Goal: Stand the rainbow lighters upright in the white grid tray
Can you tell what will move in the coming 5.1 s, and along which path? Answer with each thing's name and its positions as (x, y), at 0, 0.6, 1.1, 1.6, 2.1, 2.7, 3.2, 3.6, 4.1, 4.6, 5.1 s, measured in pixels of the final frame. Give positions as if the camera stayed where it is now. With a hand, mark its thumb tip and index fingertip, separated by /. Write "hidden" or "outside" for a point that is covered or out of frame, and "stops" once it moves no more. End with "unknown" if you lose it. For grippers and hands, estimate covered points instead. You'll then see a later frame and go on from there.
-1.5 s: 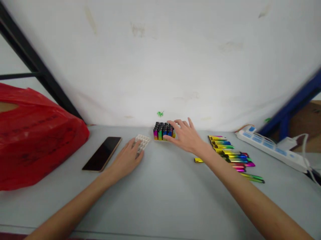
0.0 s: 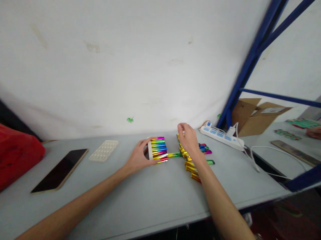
white grid tray: (150, 151) (161, 149) (162, 153) (161, 152) (160, 153) (160, 151) (160, 153) (154, 153) (151, 154) (140, 149) (138, 138)
bunch of rainbow lighters: (160, 149) (168, 152) (171, 152) (170, 152) (170, 153) (169, 159) (168, 159) (163, 156) (161, 157) (172, 160) (174, 158)
left hand: (160, 159)/(155, 138) (170, 164)/(161, 137) (170, 162)/(162, 137) (170, 163)/(164, 138) (167, 166)/(163, 138) (164, 168)/(161, 134) (162, 168)/(164, 141) (158, 169)/(160, 141) (153, 169)/(156, 140) (144, 160)/(142, 136) (140, 145)/(139, 137)
right hand: (179, 126)/(177, 126) (165, 142)/(164, 141) (171, 139)/(171, 140) (172, 138)/(173, 143) (170, 139)/(169, 141) (165, 141)/(162, 143) (163, 146)/(165, 145) (164, 145)/(164, 144) (161, 150)/(162, 149) (157, 154)/(159, 153) (157, 152)/(158, 151)

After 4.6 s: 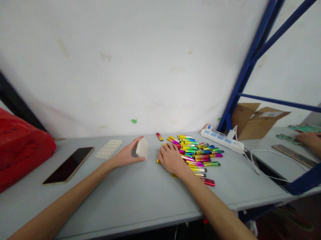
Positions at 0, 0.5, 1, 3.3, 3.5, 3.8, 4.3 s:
white grid tray: (142, 148) (141, 138) stops
white grid tray: (108, 149) (108, 149) (111, 153) (144, 157) (143, 158) stops
left hand: (146, 158)/(144, 136) (143, 145)/(141, 137) (116, 165)/(115, 155) (141, 167)/(141, 153) stops
right hand: (159, 153)/(160, 152) (159, 152)/(159, 151) (170, 142)/(170, 141) unknown

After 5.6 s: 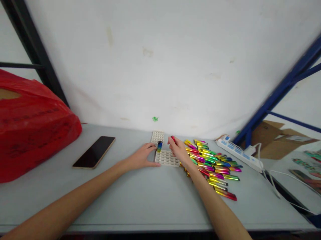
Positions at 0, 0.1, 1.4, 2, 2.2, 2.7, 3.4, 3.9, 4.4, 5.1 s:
white grid tray: (167, 158) (167, 158) (162, 159) (167, 156) (166, 157) (166, 157) (166, 158) (160, 158) stops
red and gold lighter: (173, 140) (173, 140) (160, 147) stops
silver and gold lighter: hidden hidden hidden hidden hidden hidden (172, 146) (166, 149) (167, 147) (163, 155)

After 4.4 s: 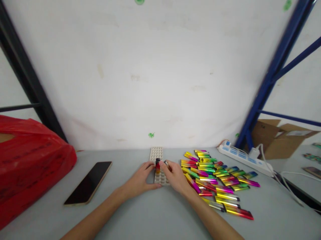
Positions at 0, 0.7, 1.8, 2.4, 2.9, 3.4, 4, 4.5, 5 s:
white grid tray: (162, 178) (164, 178) (169, 175) (169, 176) (167, 177) (166, 178) (164, 179) (170, 175) (170, 175)
silver and gold lighter: (167, 165) (164, 174) (158, 169) (158, 169) (158, 169) (158, 169) (158, 169) hidden hidden
magenta and gold lighter: hidden hidden (188, 158) (185, 154) (173, 166) (170, 171) (161, 173) stops
right hand: (159, 163)/(164, 173) (158, 170)/(161, 172) (188, 158)/(190, 158) (182, 150)/(184, 153) (166, 162)/(172, 172) (163, 167)/(168, 175) (159, 173)/(163, 175) (169, 169)/(173, 170) (180, 173)/(181, 174)

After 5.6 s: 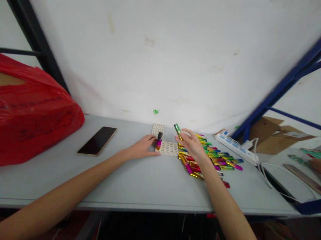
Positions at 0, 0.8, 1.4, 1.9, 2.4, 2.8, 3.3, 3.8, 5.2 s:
green and gold lighter: (179, 132) (167, 138) (169, 140) (177, 142) (174, 140) (166, 145) (162, 145) (160, 144) (160, 148)
right hand: (181, 134)/(183, 132) (170, 138)/(167, 135) (166, 144)/(167, 141) (170, 137)/(177, 147) (168, 138)/(169, 145) (162, 145)/(166, 150) (157, 149)/(161, 150) (159, 147)/(163, 148) (178, 131)/(175, 131)

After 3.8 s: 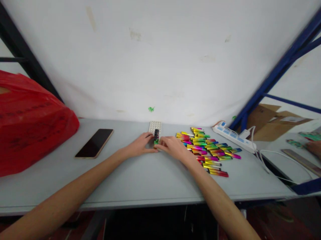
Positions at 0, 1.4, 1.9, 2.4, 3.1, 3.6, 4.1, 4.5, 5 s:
white grid tray: (161, 147) (166, 145) (166, 145) (165, 147) (165, 152) (165, 150) stops
magenta and gold lighter: hidden (177, 130) (181, 133) (172, 133) (163, 138) stops
red and gold lighter: hidden hidden hidden hidden hidden hidden (187, 137) (189, 136) (183, 128)
right hand: (156, 145)/(161, 146) (174, 127)/(172, 128) (175, 128)/(180, 139) (169, 131)/(168, 139) (159, 142)/(162, 143) (184, 133)/(181, 134) (190, 139)/(183, 137) (190, 138)/(188, 136) (185, 126)/(184, 128)

